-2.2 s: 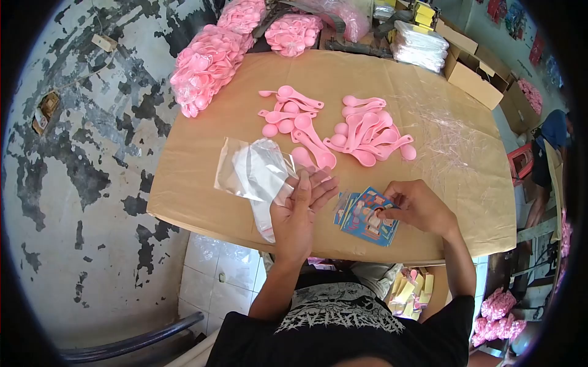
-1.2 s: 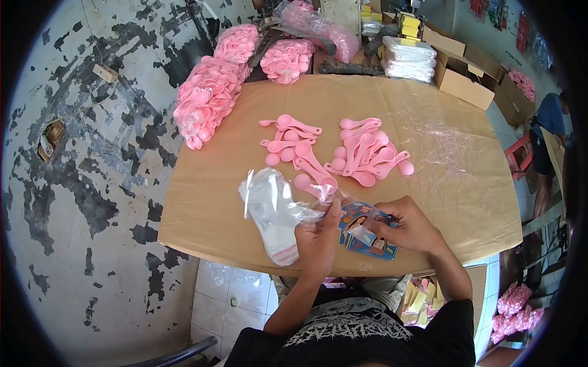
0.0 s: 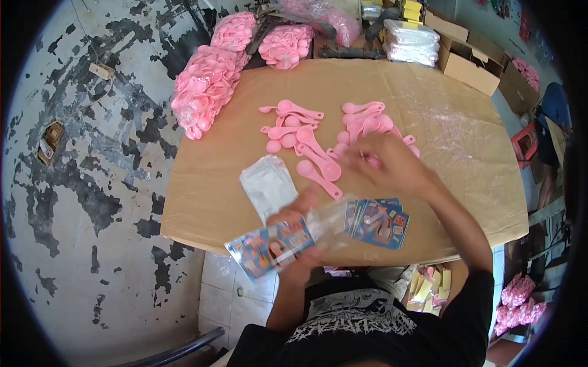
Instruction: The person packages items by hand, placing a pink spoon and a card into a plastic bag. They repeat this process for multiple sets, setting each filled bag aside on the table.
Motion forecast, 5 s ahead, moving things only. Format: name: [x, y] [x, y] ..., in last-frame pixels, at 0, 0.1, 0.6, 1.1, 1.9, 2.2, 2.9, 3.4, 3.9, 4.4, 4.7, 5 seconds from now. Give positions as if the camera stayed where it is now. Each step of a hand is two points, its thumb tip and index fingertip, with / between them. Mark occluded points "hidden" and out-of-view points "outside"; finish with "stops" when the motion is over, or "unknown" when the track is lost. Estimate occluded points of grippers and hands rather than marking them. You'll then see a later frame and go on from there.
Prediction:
clear plastic bag: [289, 237] [289, 224] [251, 206] [332, 186] [365, 188] [356, 185] [364, 203] [353, 180] [367, 186] [381, 198] [381, 207] [385, 214]
blue picture card with yellow back: [271, 248] [262, 237] [233, 221] [308, 197] [365, 215] [359, 208] [371, 225] [356, 201] [368, 200] [382, 208] [381, 214] [385, 223]
pink plastic spoon: hidden hidden [336, 154] [329, 196] [363, 191] [361, 189] [365, 205] [361, 179] [367, 166] [378, 179] [381, 187] [386, 191]
left hand: [320, 246]/[297, 215] [314, 233]/[279, 198] [265, 210]/[237, 179] [311, 213]/[314, 171] [362, 200]/[363, 173] [333, 178]/[334, 155] [335, 189]/[339, 160] [331, 161]/[334, 141] [342, 162]/[354, 151] [367, 174]/[372, 161] [364, 185]/[374, 177] [358, 194]/[374, 187]
right hand: [351, 165]/[354, 164] [331, 138]/[334, 136] [346, 155]/[345, 150] [365, 177]/[356, 158] [366, 162]/[348, 133] [357, 161]/[348, 142] [403, 97]/[395, 94] [412, 108]/[399, 95] [379, 173]/[373, 157] [392, 174]/[380, 164] [408, 184]/[395, 182] [412, 186]/[401, 188]

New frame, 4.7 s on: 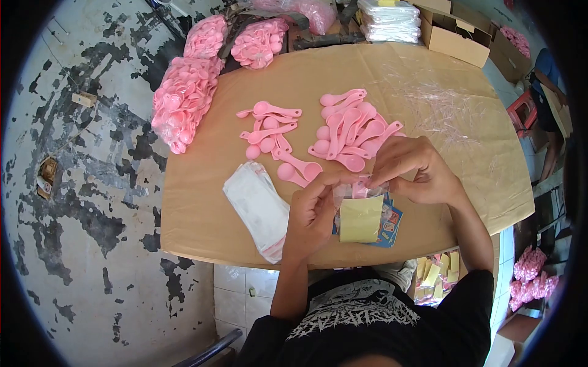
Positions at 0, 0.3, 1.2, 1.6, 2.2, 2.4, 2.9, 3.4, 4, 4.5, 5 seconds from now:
clear plastic bag: [360, 211] [367, 218] [452, 262] hidden hidden hidden hidden hidden hidden hidden hidden
clear plastic bag: hidden hidden hidden [263, 211] [252, 182] [285, 180] [305, 213] [284, 208] [292, 204] [308, 203] [270, 251]
blue picture card with yellow back: hidden hidden [373, 226] [373, 226] [373, 226] [373, 226] [373, 226] [369, 212] [343, 202] [313, 207] [258, 251]
left hand: [340, 189]/[351, 179] [337, 197]/[352, 189] [259, 254]/[250, 233] [269, 236]/[267, 223] [264, 239]/[263, 226] [264, 242]/[262, 227] [280, 221]/[299, 204] [269, 219]/[271, 203] [299, 205]/[303, 186] [330, 225]/[326, 200] [260, 259]/[255, 219]
right hand: [391, 183]/[373, 183] [395, 185]/[380, 190] [460, 263]/[454, 244] [301, 216]/[308, 202] [282, 188]/[283, 186] [295, 173]/[293, 173] [351, 202]/[353, 209] [388, 217]/[395, 201] [348, 215]/[348, 209] [335, 221]/[323, 208] [294, 236]/[298, 232]

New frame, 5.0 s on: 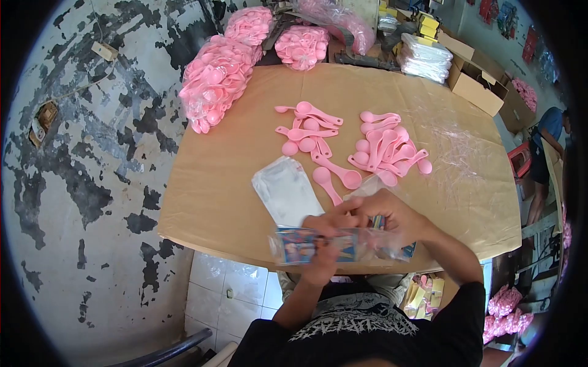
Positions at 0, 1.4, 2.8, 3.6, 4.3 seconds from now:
clear plastic bag: [335, 246] [480, 151] [385, 205] [353, 204] [377, 215]
blue picture card with yellow back: [317, 246] [459, 159] [389, 224] [357, 235] [380, 229]
pink plastic spoon: hidden [492, 158] [387, 204] [356, 213] [373, 199]
left hand: [327, 253]/[328, 211] [347, 222]/[338, 171] [368, 188]/[371, 165] [332, 190]/[338, 175] [353, 190]/[358, 172]
right hand: [361, 232]/[357, 230] [494, 152]/[496, 144] [393, 176]/[390, 162] [439, 112]/[435, 99] [387, 197]/[375, 185]

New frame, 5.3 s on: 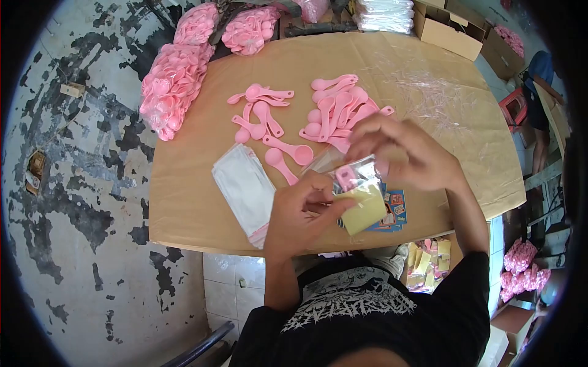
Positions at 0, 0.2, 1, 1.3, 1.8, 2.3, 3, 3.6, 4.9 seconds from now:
clear plastic bag: [359, 195] [386, 199] hidden hidden hidden hidden hidden hidden hidden
blue picture card with yellow back: [363, 207] [388, 213] hidden hidden hidden hidden hidden hidden hidden
pink plastic spoon: [347, 179] [382, 187] hidden hidden hidden hidden hidden hidden hidden
clear plastic bag: [323, 163] [323, 163] [337, 163] [322, 211] [285, 200] [272, 198] [284, 224] [207, 237] [328, 223]
blue picture card with yellow back: [385, 211] [385, 211] [385, 211] [382, 201] [375, 184] [345, 185] [306, 213] [217, 246] hidden
pink plastic spoon: hidden hidden hidden hidden [333, 112] [333, 112] [333, 112] [313, 109] [342, 219]
left hand: [343, 203]/[334, 192] [343, 202]/[333, 184] [337, 221]/[342, 201] [318, 195]/[342, 180] [299, 192]/[294, 175] [300, 192]/[293, 173] [272, 222]/[284, 179] [259, 245]/[216, 213] [373, 229]/[350, 173]
right hand: [373, 164]/[358, 151] [393, 199]/[376, 178] [353, 160]/[352, 156] [367, 221]/[359, 203] [384, 191]/[380, 184] [348, 191]/[343, 186] [310, 219]/[310, 203] [318, 123]/[329, 117] [344, 201]/[335, 175]

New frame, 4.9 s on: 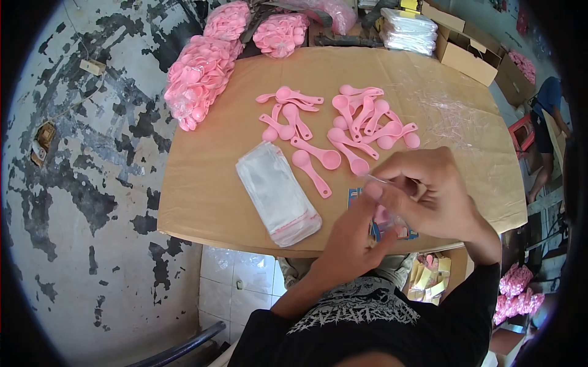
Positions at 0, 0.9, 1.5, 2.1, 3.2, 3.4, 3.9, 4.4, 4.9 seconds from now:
clear plastic bag: [386, 211] [366, 225] [352, 198] [369, 201] [379, 208] [392, 210] hidden hidden hidden
blue picture card with yellow back: hidden [360, 251] [358, 221] [371, 215] [382, 219] [393, 223] hidden hidden hidden
pink plastic spoon: [381, 216] [362, 222] [347, 196] [364, 187] [371, 186] [383, 189] hidden hidden hidden
clear plastic bag: hidden hidden hidden hidden hidden hidden [278, 193] [275, 184] [326, 147]
left hand: [399, 231]/[383, 178] [353, 205]/[355, 185] [330, 172]/[344, 162] [351, 185]/[355, 168] [370, 203]/[362, 193] [383, 216]/[377, 191] [276, 216]/[269, 201] [276, 221]/[273, 205] [286, 221]/[279, 202]
right hand: [386, 198]/[382, 174] [369, 191]/[368, 178] [458, 105]/[452, 93] [376, 185]/[364, 176] [411, 174]/[405, 170] [399, 200]/[391, 181] [378, 195]/[377, 191] [299, 187]/[309, 186] [352, 151]/[350, 155]

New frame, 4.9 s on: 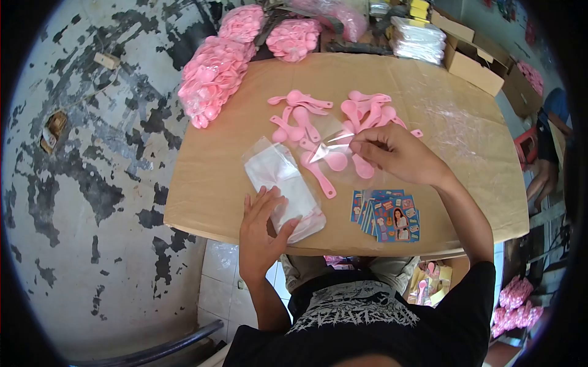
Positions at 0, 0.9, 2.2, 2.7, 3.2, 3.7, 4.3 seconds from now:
clear plastic bag: [333, 147] [300, 187] [338, 224] [295, 202] [333, 193] [365, 176] [362, 202]
blue picture card with yellow back: [401, 225] [384, 184] [327, 225] [271, 212] [302, 201] [373, 206] [360, 231]
pink plastic spoon: hidden hidden [363, 117] [370, 131] [343, 189] [361, 180] [362, 194]
left hand: [292, 217]/[285, 199] [324, 189]/[322, 176] [365, 236]/[353, 192] [309, 211]/[284, 177] [343, 204]/[323, 168] [381, 210]/[374, 179] [352, 184]/[354, 161]
right hand: [358, 152]/[356, 156] [402, 179]/[397, 178] [358, 218]/[364, 218] [398, 153]/[390, 144] [387, 195]/[382, 187] [380, 148]/[379, 127] [369, 168]/[365, 154]

